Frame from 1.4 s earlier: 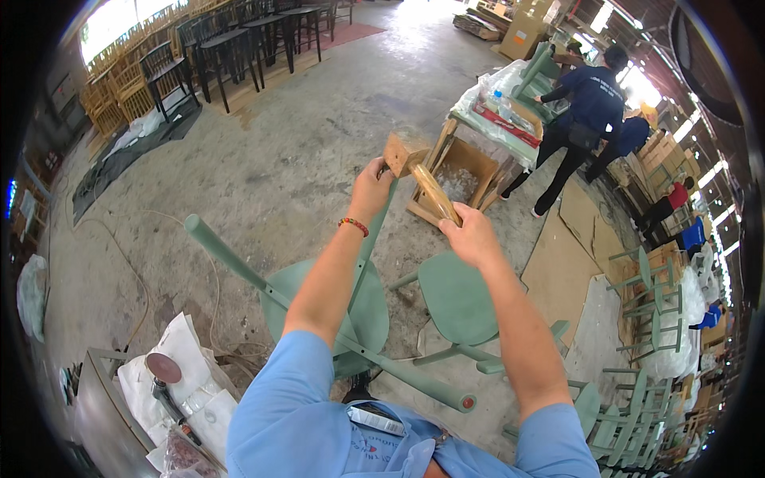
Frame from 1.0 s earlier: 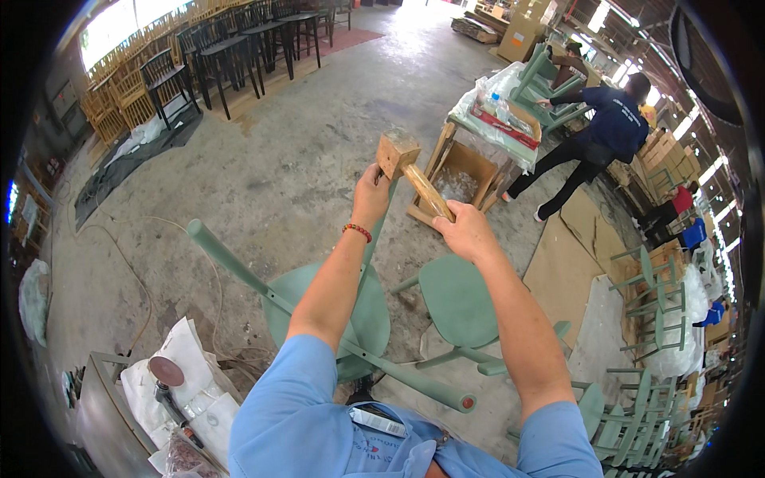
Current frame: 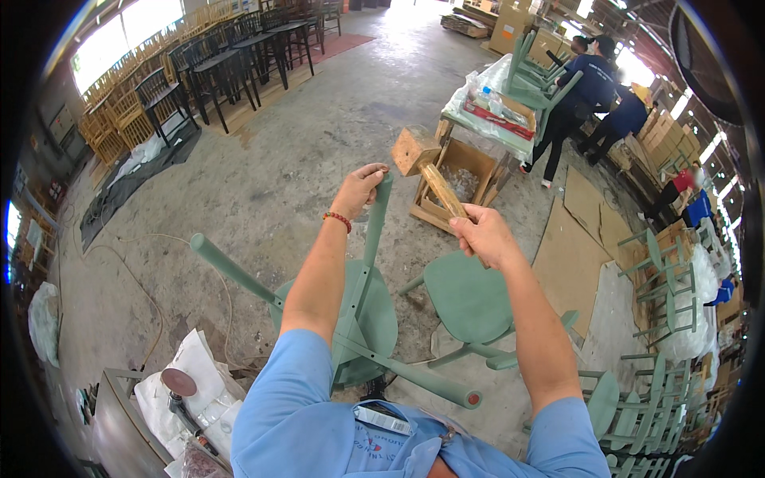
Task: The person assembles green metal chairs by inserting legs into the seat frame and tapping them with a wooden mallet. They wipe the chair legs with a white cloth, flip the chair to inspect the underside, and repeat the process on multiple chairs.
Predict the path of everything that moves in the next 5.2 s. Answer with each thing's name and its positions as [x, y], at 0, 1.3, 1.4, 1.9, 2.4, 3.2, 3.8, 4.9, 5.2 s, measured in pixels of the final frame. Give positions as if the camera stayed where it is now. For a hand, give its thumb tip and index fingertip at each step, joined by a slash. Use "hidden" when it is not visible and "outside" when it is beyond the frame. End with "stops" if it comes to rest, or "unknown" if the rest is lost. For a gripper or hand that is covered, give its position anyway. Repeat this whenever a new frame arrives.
wooden mallet: [428, 171] [568, 33] [442, 129] [480, 184] [502, 288] [249, 270] [220, 252] [239, 263] [348, 321]
left hand: [382, 171]/[389, 169] [365, 182]/[369, 175] [382, 182]/[386, 176] [452, 249]/[441, 229] [480, 377]/[480, 330] [199, 263]/[200, 252] [199, 233]/[210, 226] [203, 257]/[217, 252] [249, 290]/[251, 302]
right hand: [453, 221]/[449, 215] [552, 98]/[527, 89] [468, 186]/[469, 174] [479, 248]/[485, 244] [485, 366]/[482, 346] [258, 319]/[268, 325] [246, 297]/[257, 309] [261, 303]/[271, 291] [358, 369]/[362, 349]

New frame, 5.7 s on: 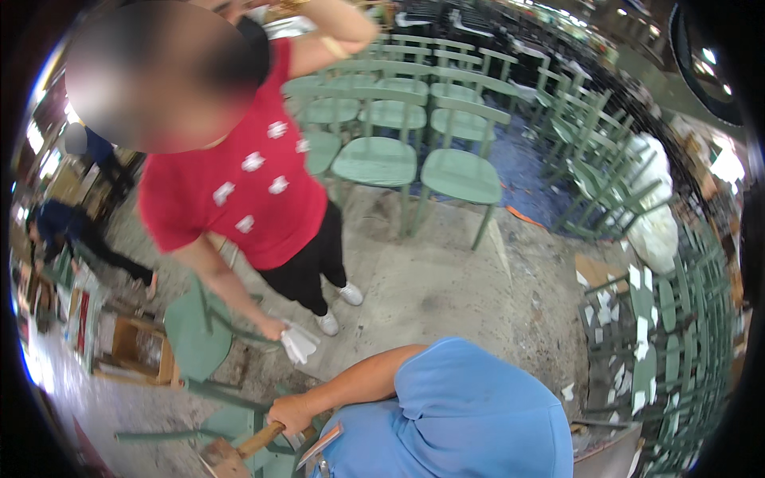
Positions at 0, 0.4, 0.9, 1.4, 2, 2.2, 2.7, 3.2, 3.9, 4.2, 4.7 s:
wooden mallet: [241, 451] [307, 403] [310, 377] [244, 401] [217, 407] [231, 433] [249, 437] [256, 453] outside outside outside
small brown foot glide: hidden hidden hidden hidden hidden hidden hidden [259, 475] [268, 473] [260, 466] [248, 454]
left hand: [223, 441]/[209, 437] [278, 365]/[261, 353] [329, 350]/[315, 335] [312, 400]/[295, 388] [296, 438]/[281, 436] [310, 455]/[296, 453] [316, 470]/[306, 473] outside outside outside outside
right hand: [288, 434]/[281, 429] [334, 400]/[331, 390] [332, 382]/[327, 374] [301, 402]/[290, 395] [284, 434]/[281, 426] [301, 451]/[299, 446] [309, 441]/[309, 434] [301, 436]/[299, 433] [279, 461]/[255, 461] [276, 469]/[252, 471] outside

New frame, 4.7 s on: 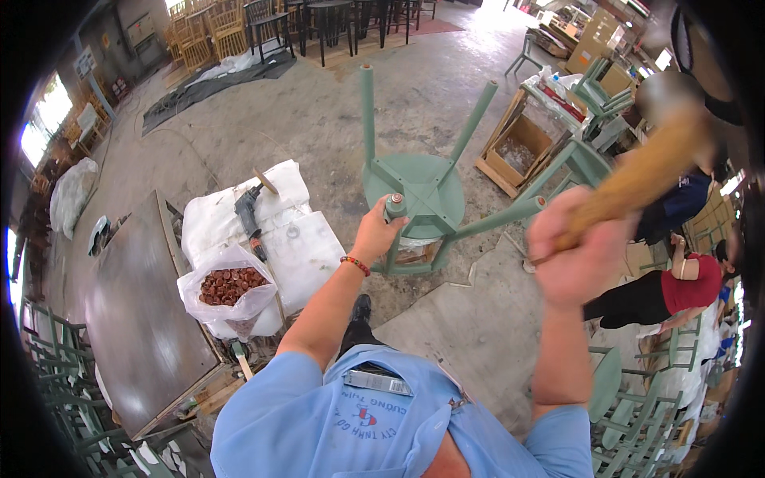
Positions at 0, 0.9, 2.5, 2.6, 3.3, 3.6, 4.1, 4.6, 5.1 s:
wooden mallet: [651, 161] [351, 280] hidden hidden hidden hidden hidden hidden hidden
green chair: [416, 201] [416, 201] [441, 191] [446, 192] [591, 210] [605, 249] [625, 281] [621, 304] [621, 311]
left hand: [406, 219]/[393, 197] [228, 278]/[224, 282] [483, 214]/[477, 206] [488, 207]/[482, 200] [578, 125]/[573, 130] [587, 194]/[582, 199] [582, 263]/[579, 262] [582, 264]/[578, 262] [592, 277]/[591, 277]
right hand: [566, 224]/[547, 173] [376, 314]/[373, 308] [507, 391]/[503, 394] [515, 386]/[511, 389] [641, 265]/[628, 253] [664, 250]/[658, 244] [634, 285]/[630, 275] [636, 306]/[635, 302] [592, 343]/[587, 345]

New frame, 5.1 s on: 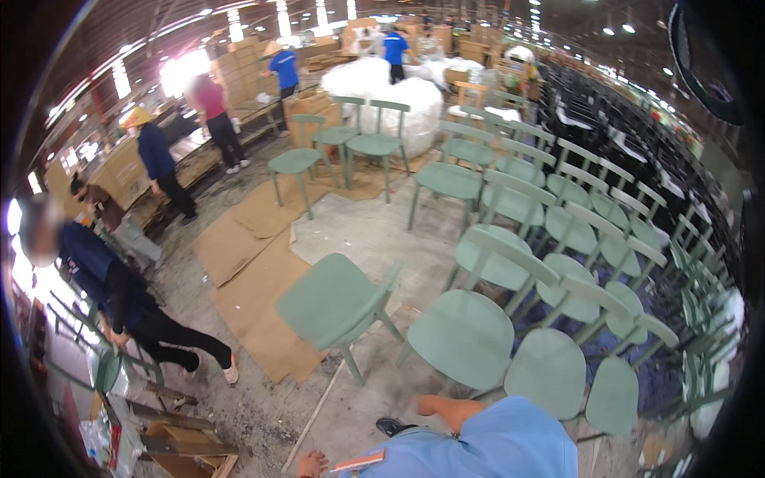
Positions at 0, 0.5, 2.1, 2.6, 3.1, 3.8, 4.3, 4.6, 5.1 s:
left hand: [322, 461]/[321, 456] outside [198, 257]/[200, 260] [198, 244]/[199, 250] [195, 195]/[194, 199] [209, 176]/[207, 182] [211, 164]/[211, 166] stops
right hand: [408, 413]/[409, 411] [429, 437]/[432, 436] [271, 284]/[277, 287] [254, 200]/[255, 202] [259, 189]/[260, 191] [253, 150]/[252, 152] [246, 154]/[248, 155] stops

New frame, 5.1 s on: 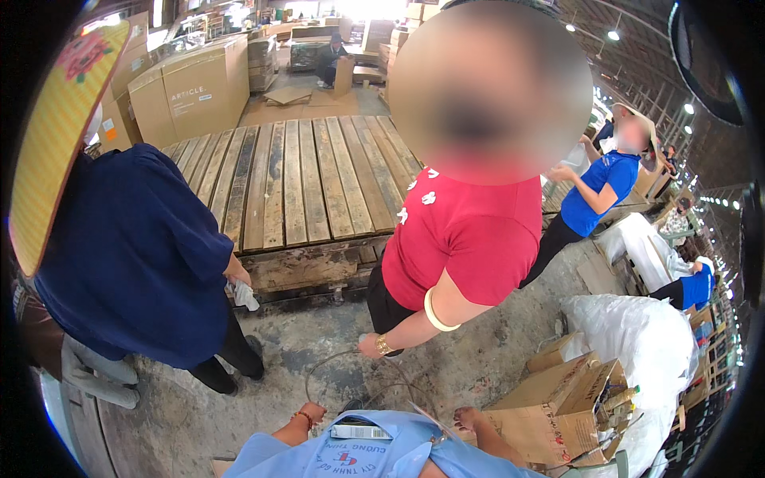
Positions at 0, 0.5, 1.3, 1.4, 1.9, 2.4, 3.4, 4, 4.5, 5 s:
left hand: [325, 419]/[327, 411] [336, 396]/[334, 394] [329, 406]/[329, 402] [330, 403]/[330, 400] [339, 392]/[335, 392] [352, 396]/[349, 392] [402, 414]/[405, 412] [350, 412]/[349, 407] [373, 413]/[375, 414] [385, 413]/[372, 420]
right hand: [451, 416]/[445, 413] [446, 455]/[447, 453] [440, 439]/[437, 442] [439, 445]/[439, 443] [433, 462]/[427, 463] [434, 467]/[430, 466] outside outside outside outside

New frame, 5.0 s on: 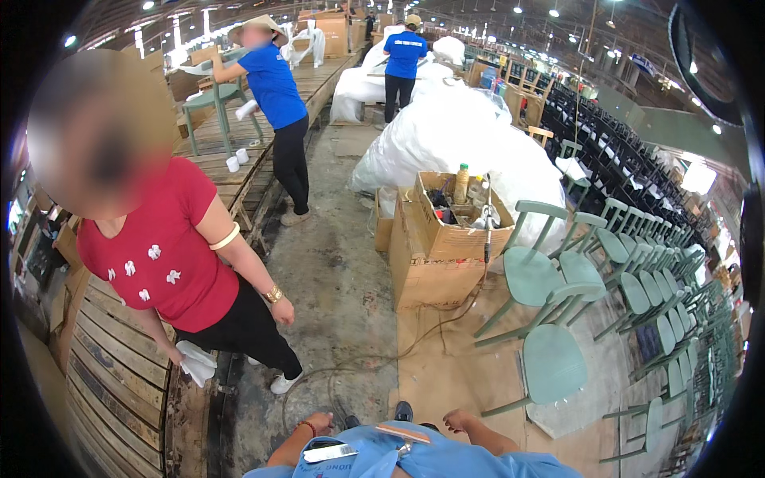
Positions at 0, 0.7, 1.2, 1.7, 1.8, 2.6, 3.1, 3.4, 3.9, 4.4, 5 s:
left hand: [333, 414]/[337, 426] [327, 431]/[327, 431] [343, 438]/[340, 439] [418, 439]/[410, 440] [425, 444]/[417, 447] [515, 413]/[507, 414] [608, 424]/[602, 424] [591, 428]/[588, 427] [623, 445]/[621, 443] [653, 453]/[650, 452] [672, 456]/[669, 457]
right hand: [444, 420]/[438, 420] [442, 427]/[440, 431] [470, 422]/[471, 429] [500, 460]/[498, 466] [500, 468]/[497, 473] outside outside outside outside outside unknown

